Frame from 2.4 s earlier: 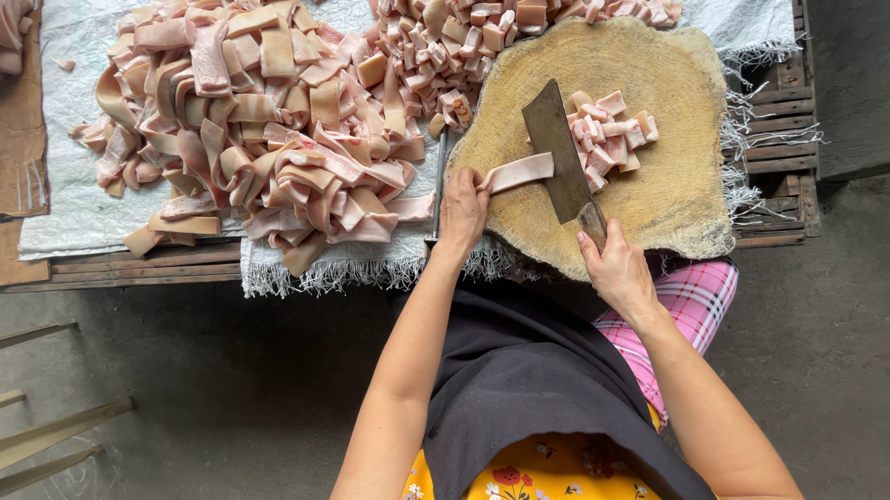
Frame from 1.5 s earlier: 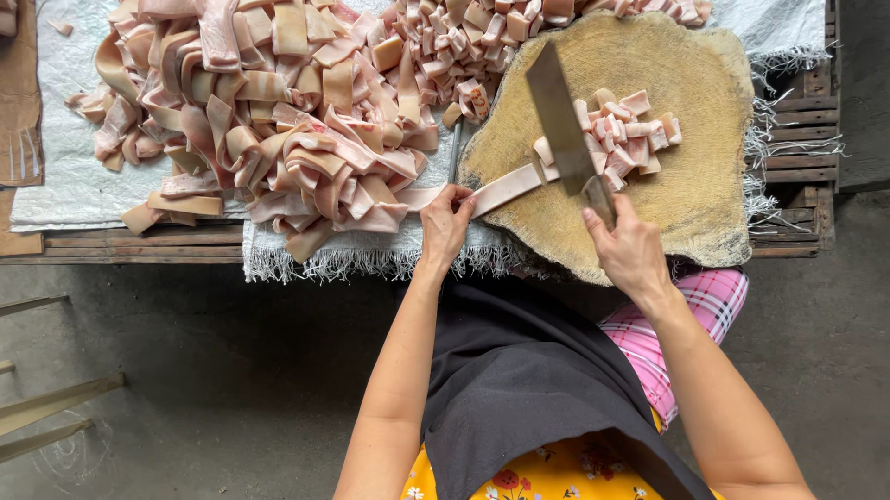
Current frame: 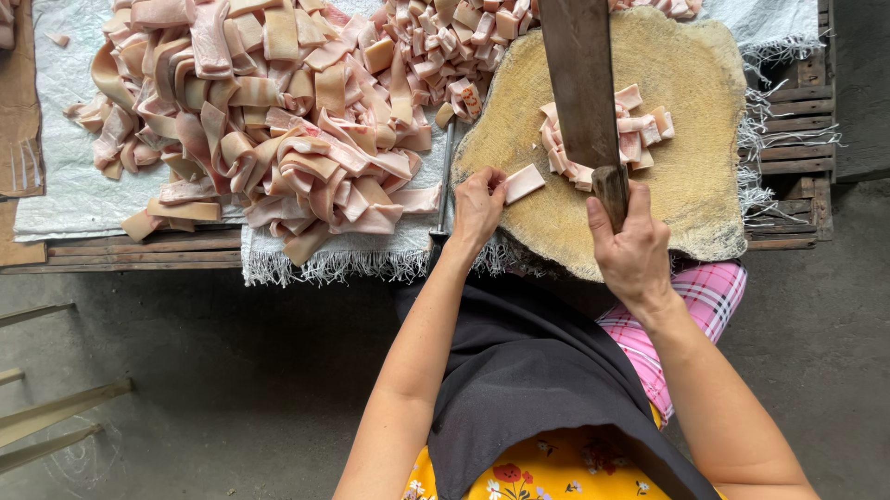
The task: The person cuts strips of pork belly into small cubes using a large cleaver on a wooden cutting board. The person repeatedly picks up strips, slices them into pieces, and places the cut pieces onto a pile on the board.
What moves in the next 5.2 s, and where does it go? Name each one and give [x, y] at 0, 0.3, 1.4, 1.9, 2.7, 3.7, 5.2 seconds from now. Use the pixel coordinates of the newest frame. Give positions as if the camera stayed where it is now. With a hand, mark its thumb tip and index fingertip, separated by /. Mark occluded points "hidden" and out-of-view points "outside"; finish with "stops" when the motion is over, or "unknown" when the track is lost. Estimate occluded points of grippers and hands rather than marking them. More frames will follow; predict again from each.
cleaver: [584, 94] [530, 148] [508, 159] [595, 145] [589, 141] [613, 80] [563, 91]
pork strip: [400, 90] [400, 90] [400, 90] [402, 88] [508, 176] [531, 170] [493, 190]
left hand: [503, 183]/[502, 179] [502, 181]/[502, 179] [405, 165]/[402, 156] [425, 127]/[412, 124] [473, 191]/[468, 183] [470, 192]/[469, 184] [453, 206]/[450, 199]
right hand: [591, 202]/[608, 201] [561, 224]/[580, 220] [547, 245]/[560, 244] [614, 223]/[636, 220] [607, 221]/[625, 225] [623, 180]/[633, 187] [589, 196]/[610, 186]

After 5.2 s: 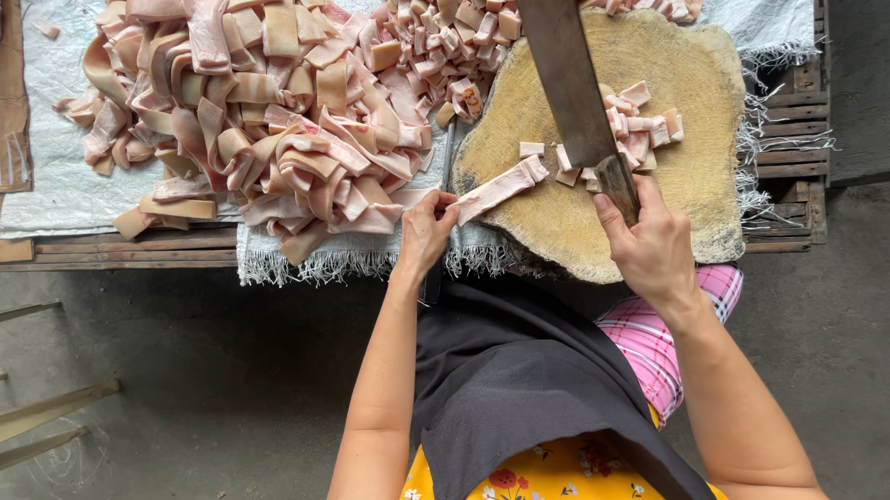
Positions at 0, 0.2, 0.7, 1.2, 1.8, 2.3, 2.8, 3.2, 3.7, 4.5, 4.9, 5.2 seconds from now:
cleaver: [573, 92] [547, 96] [611, 86] [581, 96] [577, 97] [547, 141] [523, 153] [516, 152] [586, 143] [584, 142] [572, 148] [568, 87]
pork strip: [498, 190] [496, 189] [514, 183] [502, 187] [513, 180] [509, 184] [512, 185] [501, 191] hidden hidden hidden hidden
pork strip: hidden hidden hidden hidden hidden hidden hidden hidden hidden [517, 187] [503, 177] [503, 179]
left hand: [455, 206]/[452, 198] [451, 206]/[447, 199] [469, 197]/[466, 191] [471, 196]/[469, 191] [485, 189]/[480, 187] [490, 186]/[488, 180] [499, 186]/[496, 182] [402, 168]/[402, 161] [390, 142]/[374, 130] [492, 179]/[488, 193] [468, 182]/[460, 192] [470, 187]/[460, 188]
right hand: [598, 198]/[618, 188] [568, 209]/[587, 203] [614, 202]/[627, 205] [604, 203]/[618, 206] [598, 205]/[611, 205] [580, 227]/[594, 227] [562, 234]/[576, 236] [556, 251]/[570, 253] [606, 221]/[627, 220] [601, 221]/[625, 211] [594, 226]/[612, 219] [581, 212]/[601, 205]

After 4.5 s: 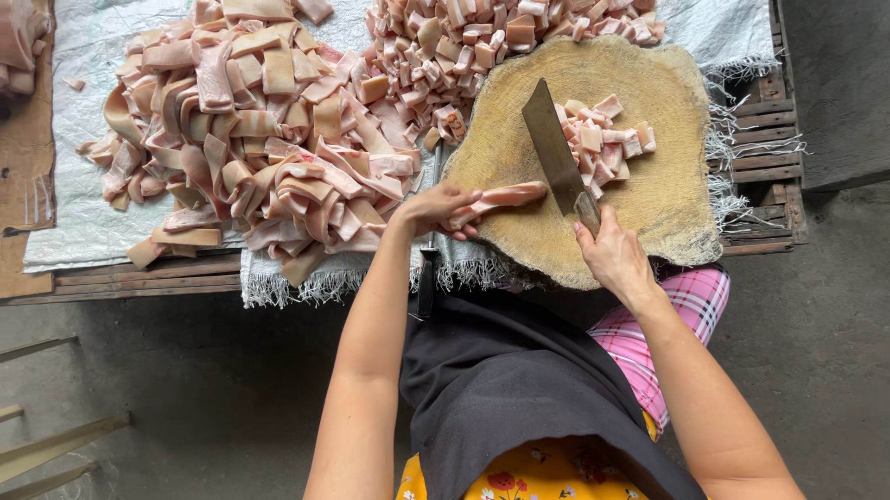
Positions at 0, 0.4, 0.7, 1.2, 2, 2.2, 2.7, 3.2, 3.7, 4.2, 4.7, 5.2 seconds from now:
cleaver: [556, 153] [543, 157] [532, 102] [539, 96] [498, 162] [519, 146] [496, 160] [489, 166] [508, 114] [537, 146] [665, 132] [557, 27]
pork strip: [501, 199] [487, 190] [487, 191] [481, 189] [485, 195] [482, 193] [475, 197] [485, 199] [493, 197] [494, 203] hidden hidden
small heap of pork cubes: [602, 143] [602, 143] [602, 143] [602, 143] [602, 143] [602, 143] [602, 143] [602, 143] [602, 143] [602, 143] [577, 122] outside
left hand: [476, 191]/[475, 206] [454, 196]/[449, 207] [457, 201]/[448, 203] [460, 198]/[455, 200] [475, 195]/[467, 196] [480, 197]/[469, 197] [463, 202]/[454, 195] [475, 199]/[470, 194] [465, 194]/[464, 186] [498, 200]/[491, 197] [606, 206]/[569, 138] [531, 86]/[520, 18]
right hand: [577, 223]/[600, 214] [568, 227]/[586, 221] [553, 212]/[572, 206] [556, 197]/[573, 198] [525, 227]/[547, 221] [546, 216]/[563, 212] [527, 224]/[547, 217] [516, 231]/[538, 222] [538, 226]/[554, 210] [566, 218]/[568, 222] [644, 216]/[659, 216] [552, 117]/[561, 118]

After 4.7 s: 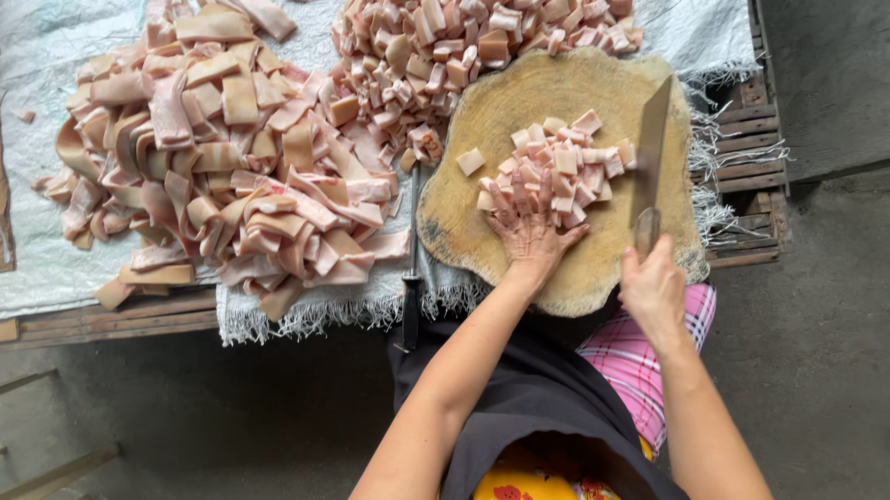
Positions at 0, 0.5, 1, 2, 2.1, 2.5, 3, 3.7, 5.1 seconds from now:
cleaver: [651, 160] [532, 49] [534, 28] [551, 110] [553, 111] [551, 112] [548, 150] [617, 175] [554, 194]
small heap of pork cubes: [556, 169] outside outside hidden hidden hidden hidden hidden hidden
pork strip: hidden hidden hidden hidden hidden hidden [250, 165] [510, 250] [513, 210]
left hand: [592, 233]/[550, 168] [509, 103]/[493, 37] [438, 71]/[440, 7] [359, 75]/[362, 56] [342, 98]/[340, 80] [346, 143]/[341, 136] [252, 164]/[253, 134] [435, 259]/[452, 257] [504, 214]/[492, 204]
right hand: [632, 249]/[648, 247] [531, 146]/[541, 146] [547, 130]/[559, 123] [559, 199]/[575, 187] [560, 200]/[578, 187] [563, 199]/[582, 187] [569, 235]/[588, 219] [617, 275]/[632, 264] [572, 280]/[591, 260]

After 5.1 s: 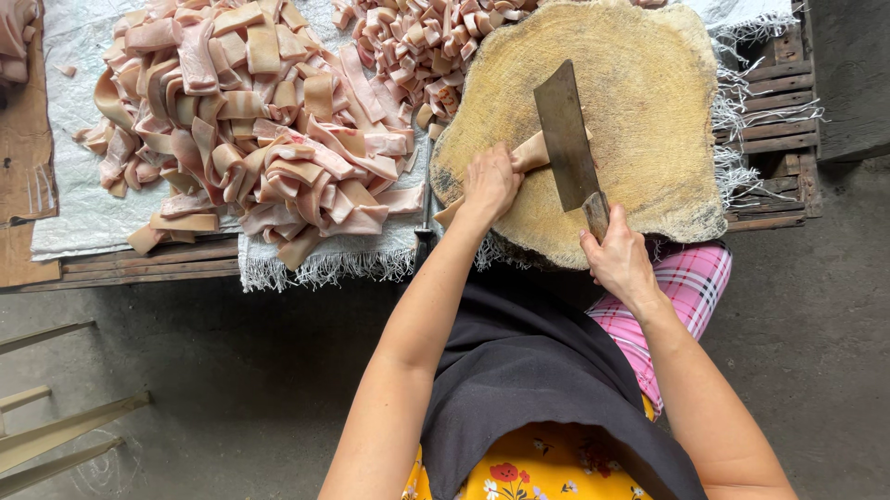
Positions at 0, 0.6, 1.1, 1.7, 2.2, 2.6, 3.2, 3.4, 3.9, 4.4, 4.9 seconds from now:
cleaver: [569, 143] [679, 88] [491, 164] [509, 99] [472, 125] [468, 90] [618, 132] [598, 137] [617, 131] stops
pork strip: [526, 156] [553, 142] [517, 153] [499, 161] [520, 141] [534, 139] [534, 139] [534, 139] [539, 132] [458, 127] [486, 133]
left hand: [519, 168]/[507, 159] [511, 136]/[489, 114] [462, 180]/[451, 165] [444, 177]/[435, 166] [482, 174]/[473, 164] [448, 182]/[446, 187] [436, 175]/[436, 163] [490, 146]/[490, 132] [503, 146]/[503, 141] [454, 117]/[457, 98] [465, 235]/[450, 226]
right hand: [583, 230]/[604, 212] [651, 201]/[669, 193] [534, 235]/[549, 212] [535, 210]/[555, 190] [509, 193]/[530, 180] [507, 157]/[524, 153] [613, 217]/[631, 213] [599, 219]/[624, 209] [612, 213]/[635, 209] stops

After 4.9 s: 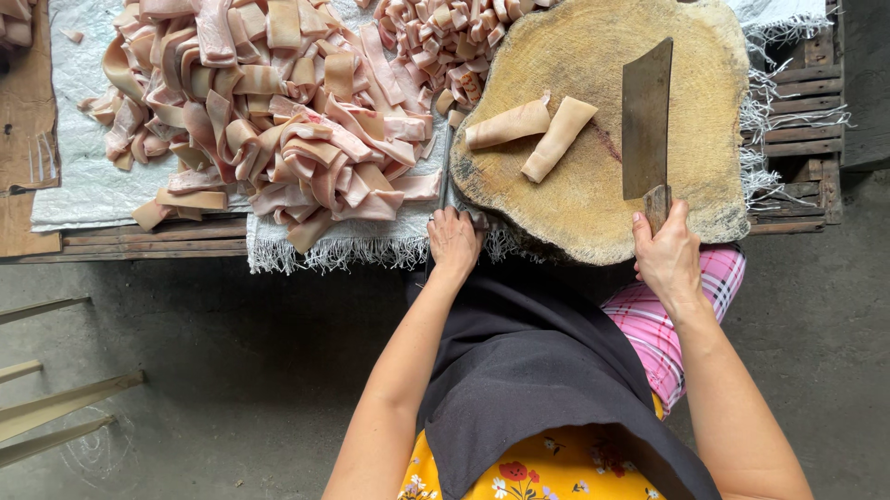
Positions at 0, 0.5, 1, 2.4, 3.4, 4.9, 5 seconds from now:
cleaver: [647, 128] [646, 130] [645, 130] [541, 144] [535, 133] [578, 67] [523, 100]
pork strip: [508, 125] [508, 125] [508, 125] [423, 131] [503, 170] [515, 167] [514, 169]
black-handled honing steel: [442, 199] [440, 218] [405, 200] [414, 168] stops
left hand: [480, 230]/[465, 219] [439, 215]/[429, 186] [407, 223]/[390, 199] [435, 137]/[433, 124] [481, 172]/[474, 168] [498, 165]/[495, 162] [499, 166]/[496, 165]
right hand: [636, 213]/[660, 210] [636, 215]/[660, 209] [634, 215]/[660, 213] [559, 219]/[579, 205] [558, 205]/[580, 192] [581, 181]/[597, 170] [547, 203]/[580, 164]

